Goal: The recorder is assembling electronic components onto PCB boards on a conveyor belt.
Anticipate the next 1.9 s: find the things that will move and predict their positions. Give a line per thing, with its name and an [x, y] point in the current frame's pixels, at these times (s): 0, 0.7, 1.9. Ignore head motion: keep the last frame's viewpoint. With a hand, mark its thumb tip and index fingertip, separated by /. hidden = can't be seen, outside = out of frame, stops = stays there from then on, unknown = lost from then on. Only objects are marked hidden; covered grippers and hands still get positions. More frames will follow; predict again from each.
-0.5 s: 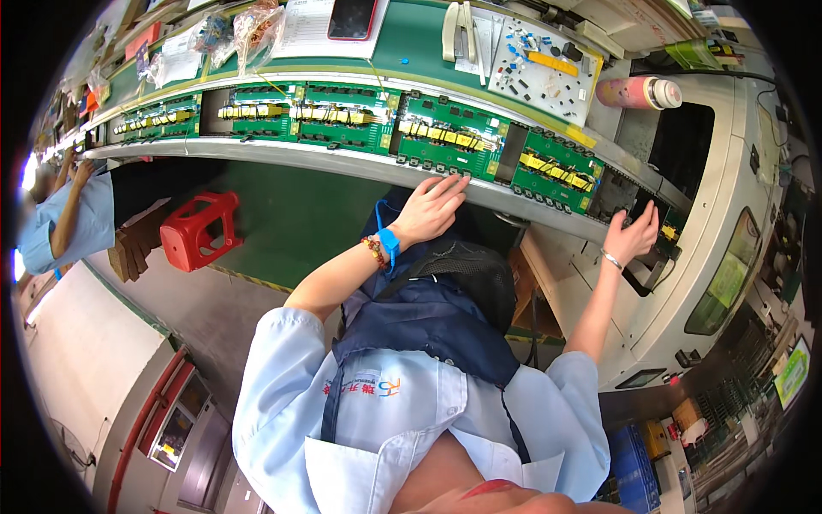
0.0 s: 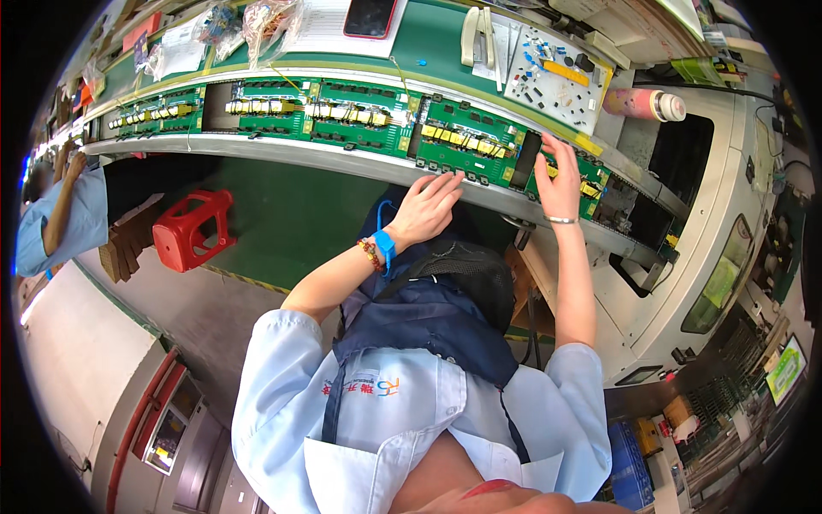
left hand: [446, 204]/[456, 189] [462, 109]/[462, 106] [438, 137]/[440, 112]
right hand: [541, 156]/[546, 136] [503, 123]/[492, 119] [539, 162]/[544, 152]

